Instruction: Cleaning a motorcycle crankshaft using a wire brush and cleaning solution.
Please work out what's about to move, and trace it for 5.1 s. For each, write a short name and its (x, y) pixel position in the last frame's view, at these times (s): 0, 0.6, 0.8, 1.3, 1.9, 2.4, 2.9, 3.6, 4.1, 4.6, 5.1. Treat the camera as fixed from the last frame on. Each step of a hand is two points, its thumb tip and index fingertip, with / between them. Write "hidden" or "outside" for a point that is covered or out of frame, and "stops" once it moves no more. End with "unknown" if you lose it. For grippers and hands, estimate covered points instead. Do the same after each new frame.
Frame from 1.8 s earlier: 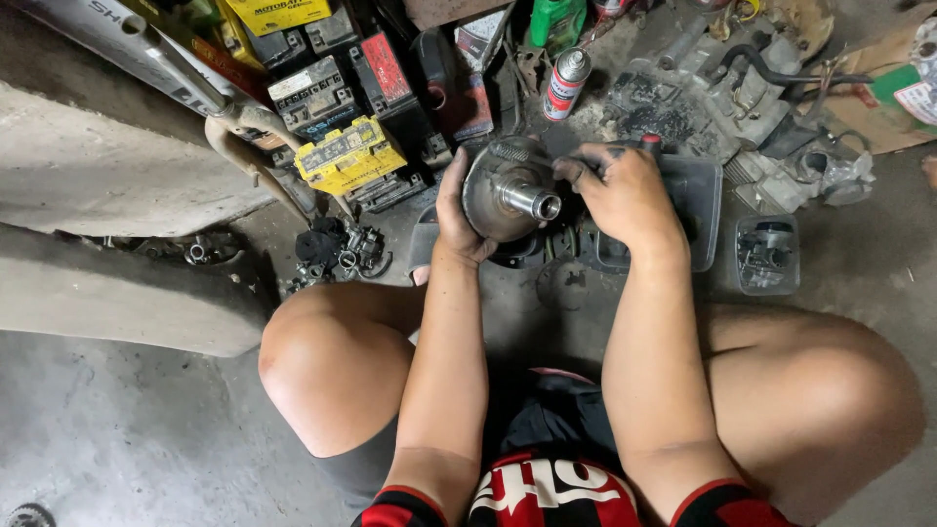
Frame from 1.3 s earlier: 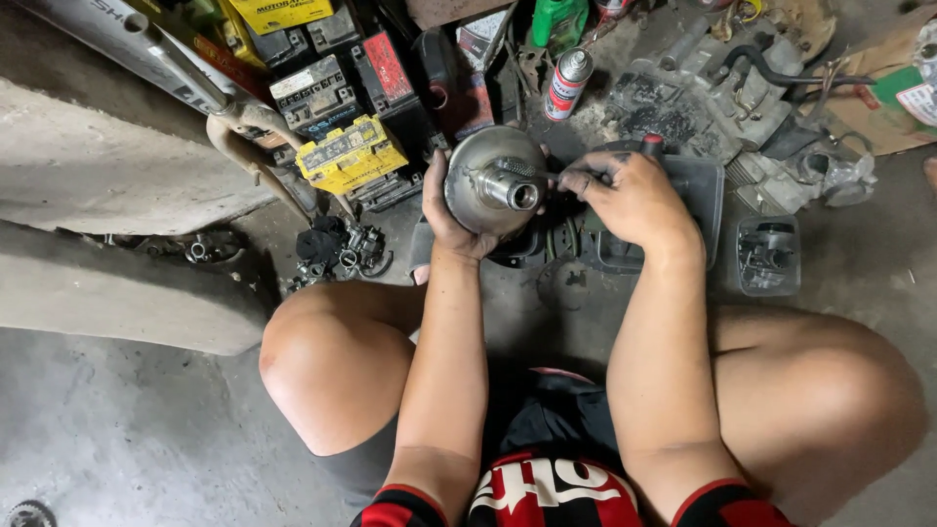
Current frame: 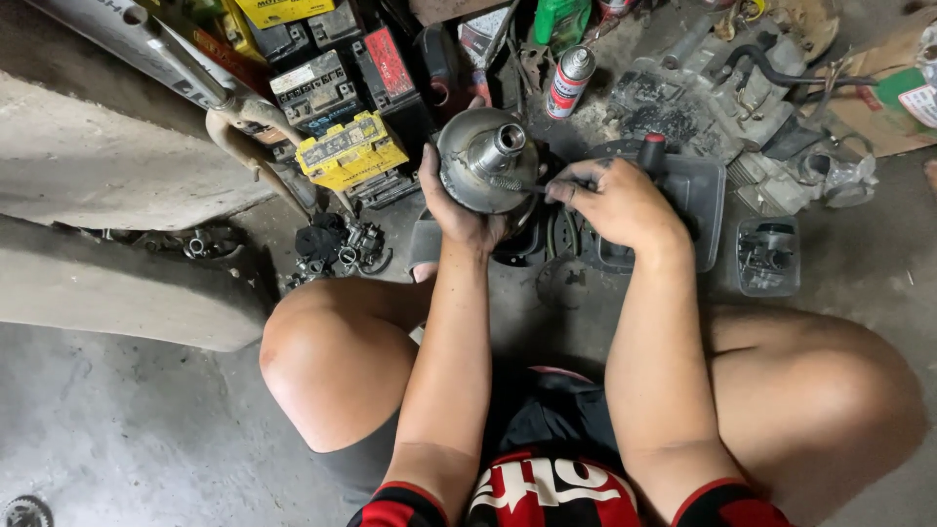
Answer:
round metal disc with hollow shaft: (488, 160) (483, 160) (485, 158) (479, 159) (479, 166) (486, 168) (508, 184) (516, 190) (519, 188) (522, 189) (534, 164)
small dark cleaning brush: (542, 189) (547, 191) (547, 203) (559, 197) (566, 170) (558, 185) (563, 167) (583, 150) (554, 156) (551, 157) (583, 122)
left hand: (419, 130)/(471, 112) (420, 143)/(468, 107) (422, 142)/(467, 104) (410, 146)/(465, 104) (415, 149)/(473, 100) (430, 152)/(485, 106) (452, 154)/(517, 120) (467, 144)/(539, 133) (470, 122)/(541, 135) (467, 124)/(544, 139) (443, 129)/(546, 145)
right hand: (549, 184)/(557, 196) (556, 191)/(566, 202) (553, 202)/(565, 213) (566, 195)/(577, 203) (578, 169)/(583, 182) (563, 178)/(573, 187) (576, 171)/(584, 184) (600, 151)/(598, 162) (543, 228)/(556, 170) (541, 221)/(551, 173) (534, 166)/(569, 156)

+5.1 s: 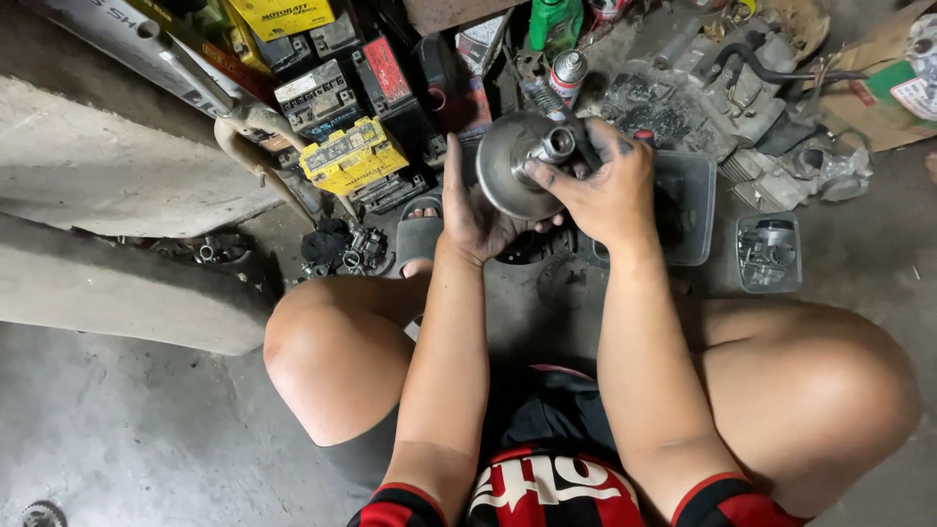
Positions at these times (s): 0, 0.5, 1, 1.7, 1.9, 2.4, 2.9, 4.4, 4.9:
round metal disc with hollow shaft: (527, 165) (496, 155) (486, 154) (476, 160) (475, 158) (496, 173) (511, 186) (499, 182) (498, 188)
small dark cleaning brush: (571, 123) (563, 100) (558, 169) (546, 182) (553, 175) (551, 162) (554, 156) (565, 161) (571, 160)
left hand: (439, 134)/(539, 148) (437, 132)/(495, 108) (402, 134)/(492, 114) (394, 139)/(476, 126) (401, 141)/(482, 123) (437, 137)/(506, 124) (454, 139)/(531, 152) (436, 152)/(518, 126) (432, 155)/(520, 137)
right hand: (526, 167)/(559, 157) (522, 162)/(554, 152) (557, 177)/(573, 158) (556, 174)/(561, 175) (564, 171)/(565, 178) (573, 159)/(582, 170) (576, 165)/(585, 167) (585, 167)/(592, 173) (587, 165)/(594, 173)

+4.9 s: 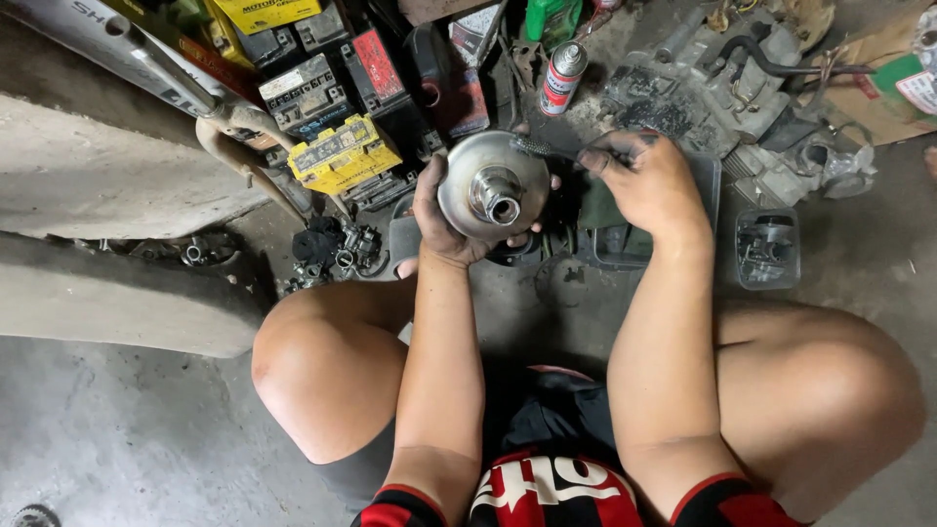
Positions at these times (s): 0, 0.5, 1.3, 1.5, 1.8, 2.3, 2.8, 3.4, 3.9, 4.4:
round metal disc with hollow shaft: (493, 186) (484, 172) (465, 160) (463, 159) (461, 158) (459, 160) (446, 156) (445, 161) (433, 158) (454, 159)
small dark cleaning brush: (570, 157) (556, 162) (532, 184) (530, 181) (535, 197) (533, 189) (561, 165) (531, 179) (555, 156) (529, 172)
left hand: (425, 151)/(516, 132) (416, 151)/(496, 116) (392, 139)/(446, 116) (390, 139)/(451, 114) (390, 149)/(439, 117) (392, 166)/(432, 115) (377, 159)/(410, 117) (371, 158)/(412, 125) (373, 171)/(408, 109) (388, 164)/(435, 105)
right hand: (585, 162)/(592, 170) (569, 163)/(580, 174) (546, 179)/(556, 186) (547, 179)/(554, 188) (547, 194)/(559, 204) (544, 183)/(557, 192) (575, 173)/(591, 172) (544, 178)/(549, 171) (567, 156)/(589, 150) (537, 167)/(547, 181)

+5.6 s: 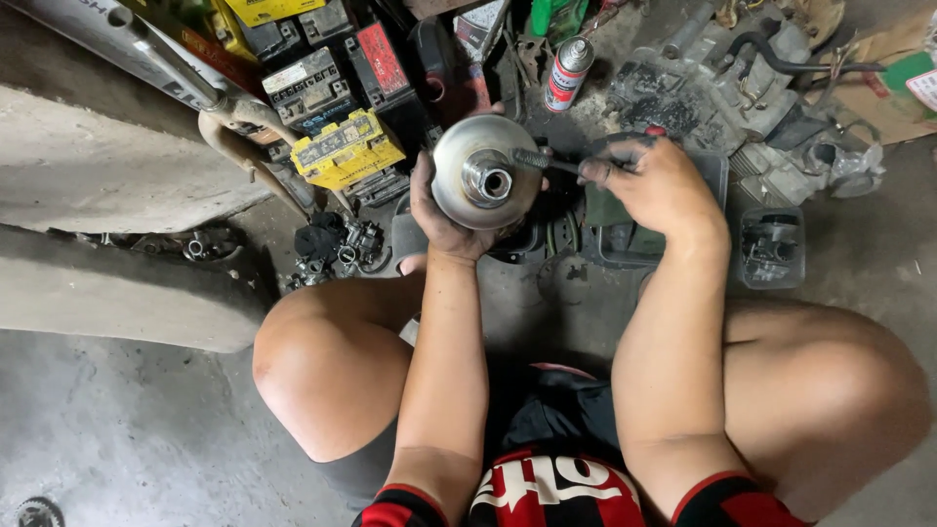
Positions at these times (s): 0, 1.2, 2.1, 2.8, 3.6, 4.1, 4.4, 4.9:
round metal disc with hollow shaft: (486, 171) (474, 163) (507, 182) (510, 185) (511, 185) stops
small dark cleaning brush: (571, 168) (554, 175) (570, 161) (554, 175) (549, 163) (543, 165) (532, 178) (542, 165)
left hand: (418, 154)/(480, 125) (395, 139)/(461, 106) (455, 149)/(522, 124) (463, 146)/(528, 134) (454, 131)/(534, 135) (447, 126)/(529, 142) stops
right hand: (587, 170)/(604, 188) (562, 170)/(576, 184) (588, 165)/(605, 177) (566, 169)/(584, 183) (559, 163)/(568, 169) (557, 166)/(564, 166) (546, 172)/(559, 176) (552, 163)/(568, 164)

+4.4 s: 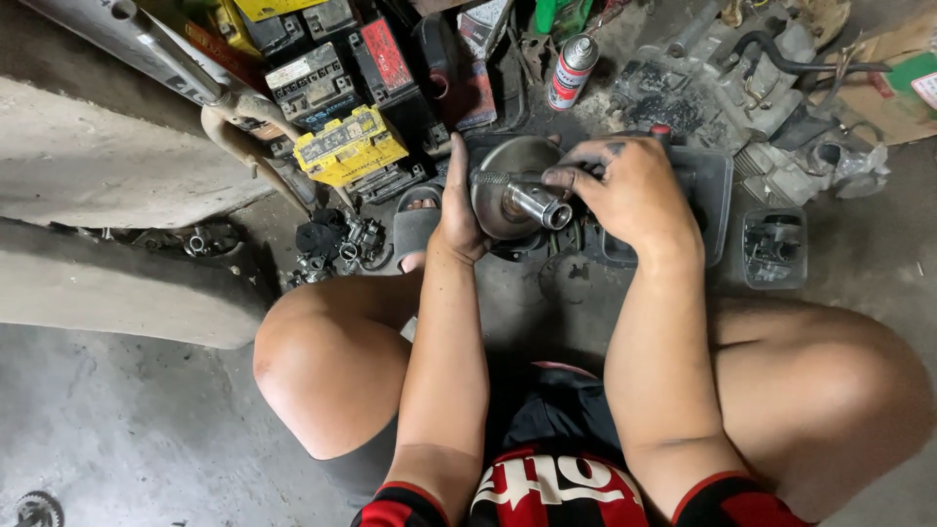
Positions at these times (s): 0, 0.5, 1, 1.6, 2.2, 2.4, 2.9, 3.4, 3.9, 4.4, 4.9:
round metal disc with hollow shaft: (520, 187) (521, 188) (509, 180) (473, 156) (483, 156) (484, 154) (481, 152) (460, 152) stops
small dark cleaning brush: (536, 177) (546, 164) (550, 157) (545, 176) (519, 178) (519, 197) (520, 203) (547, 171) (527, 187) (535, 173) (530, 180)
left hand: (452, 129)/(532, 144) (450, 127)/(532, 140) (431, 139)/(524, 125) (386, 135)/(456, 100) (400, 159)/(472, 92) (397, 158)/(474, 89) (401, 160)/(464, 92) (384, 166)/(414, 110) (406, 163)/(438, 100) stops
right hand: (550, 172)/(563, 175) (556, 162)/(572, 164) (564, 160)/(578, 162) (559, 173)/(574, 181) (536, 182)/(550, 171) (539, 197)/(550, 177) (541, 205)/(547, 196) (557, 172)/(572, 186) (545, 192)/(547, 191) (551, 175)/(562, 175) (548, 186)/(554, 181)

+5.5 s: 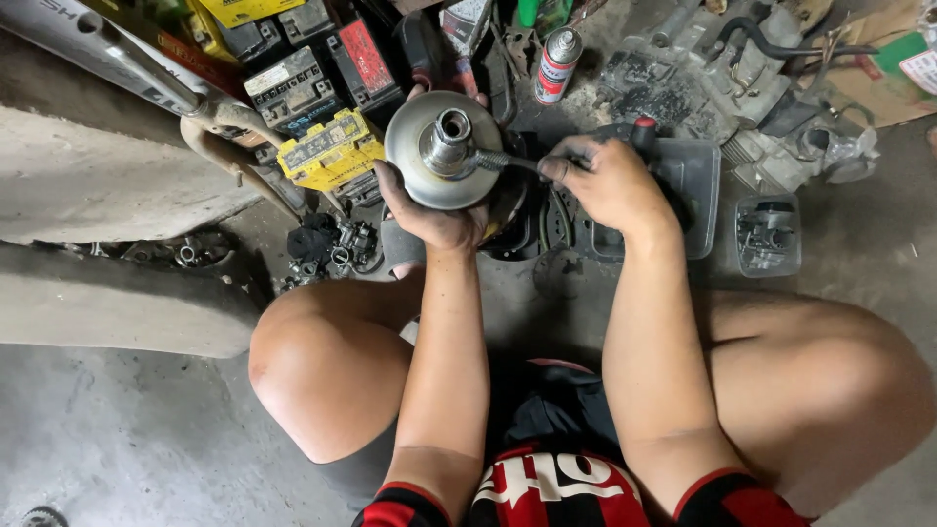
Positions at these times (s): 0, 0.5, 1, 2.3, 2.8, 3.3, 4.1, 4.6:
round metal disc with hollow shaft: (444, 149) (461, 150) (472, 155) (491, 170) (501, 179) (505, 183) (507, 177) (491, 172)
small dark cleaning brush: (533, 165) (532, 186) (566, 151) (560, 138) (546, 168) (548, 174) (537, 157) (559, 139)
left hand: (377, 159)/(414, 91) (388, 148)/(447, 87) (390, 135)/(461, 95) (427, 139)/(506, 110) (434, 131)/(520, 118) (434, 122)/(526, 128) (446, 138)/(516, 117) (419, 145)/(479, 136)
right hand: (549, 171)/(553, 173) (555, 190)/(555, 186) (575, 157)/(584, 169) (578, 143)/(593, 145) (551, 166)/(569, 168) (558, 168)/(571, 172) (555, 159)/(566, 171) (580, 145)/(586, 167)

